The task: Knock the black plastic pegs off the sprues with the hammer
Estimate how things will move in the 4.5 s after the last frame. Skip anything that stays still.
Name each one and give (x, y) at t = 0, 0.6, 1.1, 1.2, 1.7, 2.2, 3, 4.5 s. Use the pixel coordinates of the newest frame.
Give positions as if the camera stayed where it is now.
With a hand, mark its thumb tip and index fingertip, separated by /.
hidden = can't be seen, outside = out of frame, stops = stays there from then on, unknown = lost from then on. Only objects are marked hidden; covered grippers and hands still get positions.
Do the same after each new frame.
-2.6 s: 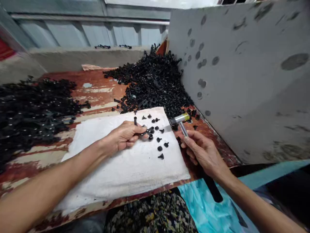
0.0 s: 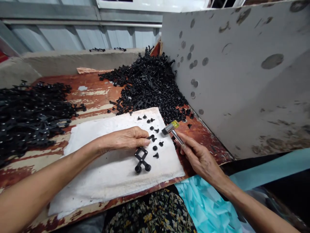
hammer with yellow tip and black handle: (183, 146) (172, 144) (186, 149) (186, 150) (186, 150) (185, 150) (177, 138) (187, 159)
black plastic cross-shaped sprue: (142, 155) (132, 154) (140, 153) (140, 153) (140, 153) (141, 152) (140, 152) (147, 162)
left hand: (156, 144)/(139, 144) (142, 143)/(131, 152) (149, 143)/(139, 152) (149, 144)/(139, 152) (150, 143)/(138, 152) (147, 142)/(136, 149) (145, 142)/(136, 150) (149, 156)/(138, 165)
right hand: (182, 145)/(174, 132) (174, 149)/(160, 132) (185, 150)/(177, 137) (185, 149)/(177, 137) (185, 150)/(177, 137) (185, 151)/(175, 137) (182, 152)/(167, 128) (184, 154)/(181, 154)

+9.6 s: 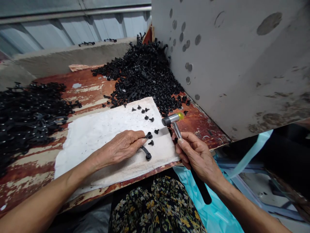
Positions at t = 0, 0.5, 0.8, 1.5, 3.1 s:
hammer with yellow tip and black handle: (182, 144) (179, 143) (175, 142) (169, 133) (187, 137)
right hand: (178, 138)/(175, 139) (176, 141)/(170, 138) (178, 146)/(164, 130) (180, 147)/(161, 126) (180, 129)/(177, 128)

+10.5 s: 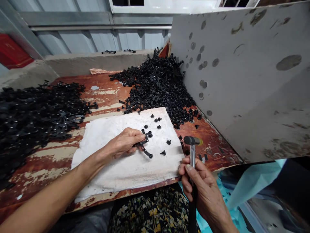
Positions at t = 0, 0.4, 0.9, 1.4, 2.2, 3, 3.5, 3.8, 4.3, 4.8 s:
hammer with yellow tip and black handle: (193, 170) (192, 168) (193, 166) (171, 137) (162, 136) (165, 133) (159, 130) (177, 130) (185, 135) (186, 136)
black plastic cross-shaped sprue: (143, 142) (144, 142) (143, 142) (143, 141) (142, 140) (146, 153) (140, 140) (136, 127) stops
left hand: (150, 138)/(143, 145) (150, 137)/(143, 144) (148, 137)/(143, 144) (145, 136)/(141, 141) (146, 137)/(139, 142) (151, 145)/(143, 152) (150, 137)/(145, 140) (141, 125)/(137, 128) (141, 124)/(136, 125) (140, 124)/(136, 123)
right hand: (185, 163)/(183, 161) (185, 163)/(183, 161) (187, 163)/(181, 159) (178, 145)/(163, 128) (175, 143)/(158, 127) (156, 136)/(158, 138) (152, 129)/(156, 134) (171, 130)/(174, 135) (180, 135)/(183, 141) (180, 135)/(180, 139)

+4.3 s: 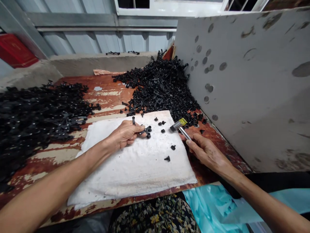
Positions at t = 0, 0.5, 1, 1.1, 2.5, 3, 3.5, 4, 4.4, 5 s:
hammer with yellow tip and black handle: (190, 140) (191, 141) (175, 134) (171, 132) (197, 141) (196, 142) (196, 141) (197, 141) (184, 129) (183, 128)
black plastic cross-shaped sprue: (142, 130) (142, 130) (142, 129) (141, 129) (157, 139) (159, 141) (160, 141) (158, 141) stops
left hand: (145, 128)/(140, 129) (144, 127)/(139, 127) (144, 126)/(141, 125) (144, 126)/(141, 125) (161, 134)/(153, 138) (166, 135)/(157, 140) (165, 135)/(157, 140) (161, 136)/(154, 140) stops
right hand: (186, 140)/(188, 146) (186, 141)/(185, 144) (178, 139)/(168, 125) (175, 138)/(164, 122) (194, 136)/(187, 129) (195, 140)/(186, 130) (195, 140)/(186, 130) (194, 140)/(186, 130) (188, 137)/(176, 120) (188, 138)/(176, 121)

